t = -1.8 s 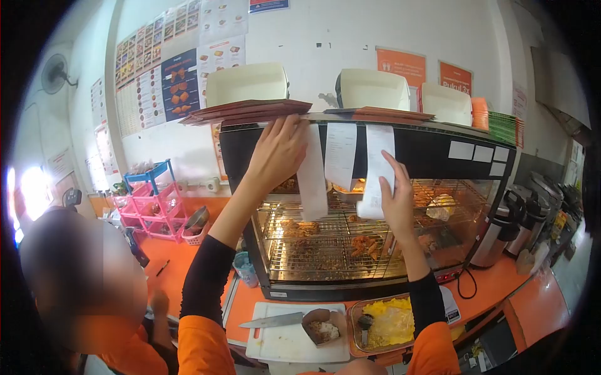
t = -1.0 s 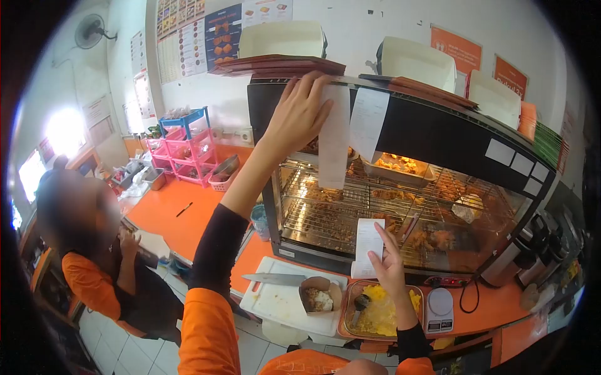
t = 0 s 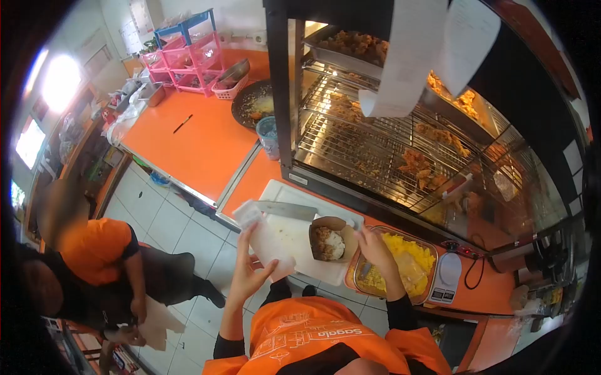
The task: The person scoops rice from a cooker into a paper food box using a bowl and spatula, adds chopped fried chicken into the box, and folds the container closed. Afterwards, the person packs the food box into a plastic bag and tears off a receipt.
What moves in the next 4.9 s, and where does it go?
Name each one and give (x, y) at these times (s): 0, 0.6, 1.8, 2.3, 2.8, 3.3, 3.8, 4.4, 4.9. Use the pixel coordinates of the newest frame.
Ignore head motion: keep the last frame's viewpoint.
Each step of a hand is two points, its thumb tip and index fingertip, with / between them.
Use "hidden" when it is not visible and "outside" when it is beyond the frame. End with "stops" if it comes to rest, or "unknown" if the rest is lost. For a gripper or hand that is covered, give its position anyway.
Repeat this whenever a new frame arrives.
white paper receipt: (266, 242) (196, 169) (177, 139) (182, 114) (175, 119) stops
brown paper food box: (332, 240) (264, 206) (210, 127) (212, 114) (211, 114) (211, 114) (211, 114) (197, 119) (195, 124)
small sauce packet: hidden hidden hidden hidden (173, 60) (167, 58) (200, 103) hidden hidden
left hand: (276, 261)/(254, 223) (209, 182)/(209, 154) (187, 156)/(199, 129) (187, 133)/(198, 108) (171, 64)/(171, 61) (169, 60)/(169, 58) (196, 104)/(201, 104) (192, 119)/(197, 108) (188, 123)/(198, 114)
right hand: (357, 236)/(358, 229) (284, 188)/(286, 194) (217, 123)/(224, 128) (218, 111)/(226, 117) (219, 104)/(223, 113) (217, 114)/(220, 123) (211, 113)/(214, 121) (202, 117)/(208, 112) (201, 121)/(210, 119)

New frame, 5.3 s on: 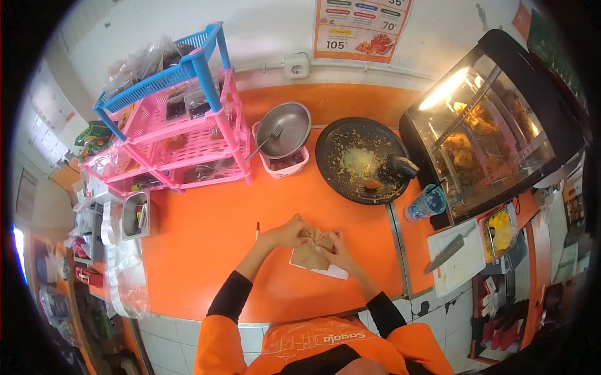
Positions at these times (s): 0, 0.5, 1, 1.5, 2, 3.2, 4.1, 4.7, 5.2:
white paper receipt: (331, 271) (331, 271) (331, 271) (331, 271) (331, 271) (283, 290) (282, 287) (280, 269) (280, 269)
brown paper food box: (313, 251) (316, 254) (316, 254) (316, 255) (314, 256) (299, 246) stops
black pen: (257, 232) (257, 232) (257, 232) (257, 232) (257, 232) (239, 260) (292, 285) (200, 253) (196, 256)
left hand: (307, 243)/(311, 236) (309, 244)/(310, 245) (310, 244)/(309, 245) (312, 245)/(310, 244) (311, 243)/(310, 240) (284, 287)/(267, 281) (277, 307)/(273, 298) (178, 295)/(174, 287) (121, 278)/(117, 273)
right hand: (316, 249)/(321, 238) (315, 251)/(321, 243) (315, 253)/(320, 244) (318, 251)/(320, 242) (317, 257)/(315, 249) (250, 258)/(245, 252) (302, 291)/(288, 280) (170, 270)/(162, 256) (122, 258)/(119, 255)

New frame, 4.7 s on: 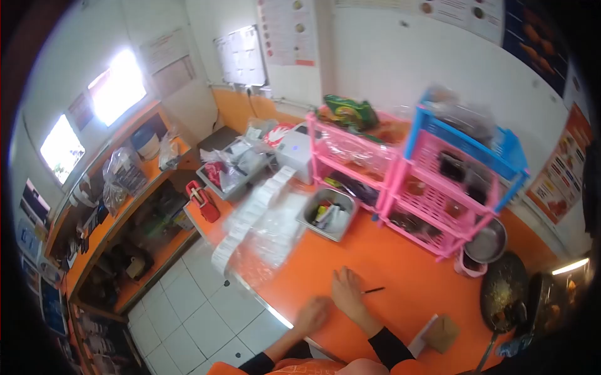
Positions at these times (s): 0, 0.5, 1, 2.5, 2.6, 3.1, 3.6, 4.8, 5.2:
clear plastic bag: hidden (271, 235) (267, 236) (383, 308) (369, 316) (389, 345) (355, 346) (182, 228) (162, 250)
left hand: (324, 311)/(328, 302) (256, 243)/(254, 235) (249, 243)/(245, 238) (372, 312)/(385, 306) (374, 318)/(386, 312) (359, 331)/(362, 326) (327, 345)/(325, 342) (160, 240)/(157, 230) (137, 258)/(132, 246)
right hand: (336, 287)/(339, 269) (270, 227)/(267, 220) (258, 226)/(260, 223) (417, 340)/(410, 331) (419, 348)/(413, 341) (430, 365)/(426, 357) (367, 363)/(373, 360) (187, 207)/(176, 198) (223, 188)/(225, 184)

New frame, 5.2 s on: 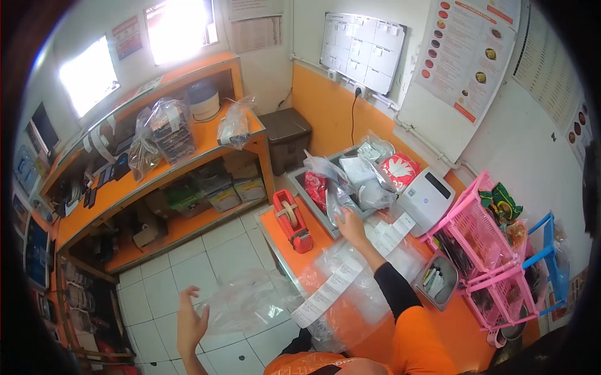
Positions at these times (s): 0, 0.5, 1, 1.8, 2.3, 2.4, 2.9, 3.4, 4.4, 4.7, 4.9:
white paper receipt: outside outside outside outside outside outside outside outside (452, 366) outside outside
clear plastic bag: (249, 303) (260, 301) (415, 322) outside outside outside outside outside outside outside outside
small clear plastic packet: (340, 208) (354, 222) hidden hidden hidden hidden hidden hidden hidden hidden hidden
left hand: (201, 308)/(195, 290) (230, 297)/(249, 286) (413, 333)/(430, 293) outside/(481, 364) outside/(493, 374) outside outside outside outside outside (464, 368)/(469, 365)
right hand: (336, 220)/(337, 215) (366, 220)/(365, 213) (390, 335)/(389, 330) outside/(481, 372) outside outside outside outside (454, 366)/(453, 368) outside outside

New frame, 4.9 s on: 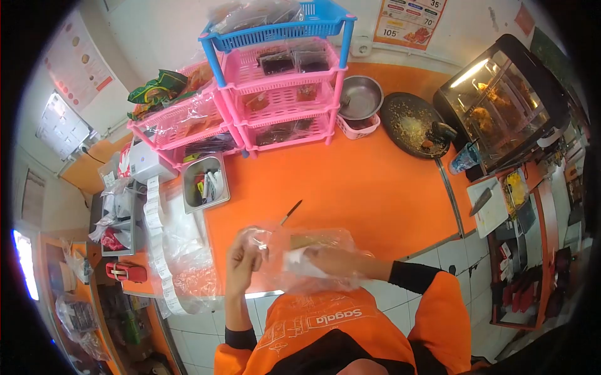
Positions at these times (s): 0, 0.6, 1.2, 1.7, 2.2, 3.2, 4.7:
white paper receipt: (302, 262) (301, 254) (335, 264) (328, 292) (304, 262) (226, 248) (216, 281)
brown paper food box: (304, 248) (303, 257) (331, 266) (337, 288) (313, 258) (239, 252) (219, 275)
clear plastic bag: (305, 260) (314, 257) (334, 264) (338, 288) (318, 266) (207, 246) (242, 274)
left hand: (253, 241)/(260, 229) (325, 278)/(313, 265) (312, 255)/(302, 246) (321, 286)/(314, 269) (354, 287)/(352, 260) (192, 246)/(204, 236) (234, 294)/(227, 272)
right hand: (314, 264)/(306, 260) (317, 253)/(313, 243) (393, 291)/(384, 285) (342, 283)/(320, 270) (310, 294)/(300, 281) (262, 260)/(256, 264) (209, 182)/(208, 177)

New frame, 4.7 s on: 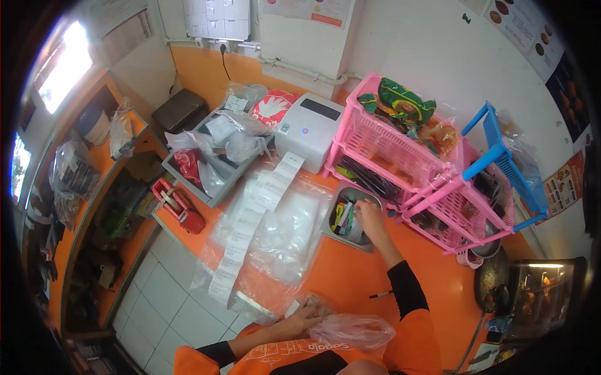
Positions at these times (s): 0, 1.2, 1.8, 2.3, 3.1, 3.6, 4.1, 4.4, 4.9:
white paper receipt: (294, 307) (296, 318) hidden hidden hidden hidden hidden hidden (176, 324)
brown paper food box: (311, 310) (312, 320) (329, 331) (320, 334) (330, 328) (329, 329) (328, 335) (315, 334) (175, 320)
clear plastic bag: (340, 326) (336, 344) (343, 332) (316, 313) (322, 307) (324, 302) (321, 311) (320, 337) (140, 301)
left hand: (313, 335)/(328, 316) (317, 339)/(322, 333) (313, 337)/(322, 329) (317, 320)/(320, 313) (326, 320)/(328, 309) (329, 320)/(328, 311) (326, 326)/(328, 319) (310, 347)/(315, 336) (152, 309)/(148, 300)
right hand: (355, 216)/(358, 210) (319, 323)/(319, 321) (332, 344)/(327, 339) (322, 331)/(327, 317) (333, 327)/(332, 324) (332, 328)/(330, 328) (337, 330)/(341, 327) (331, 339)/(331, 336) (218, 309)/(217, 304)

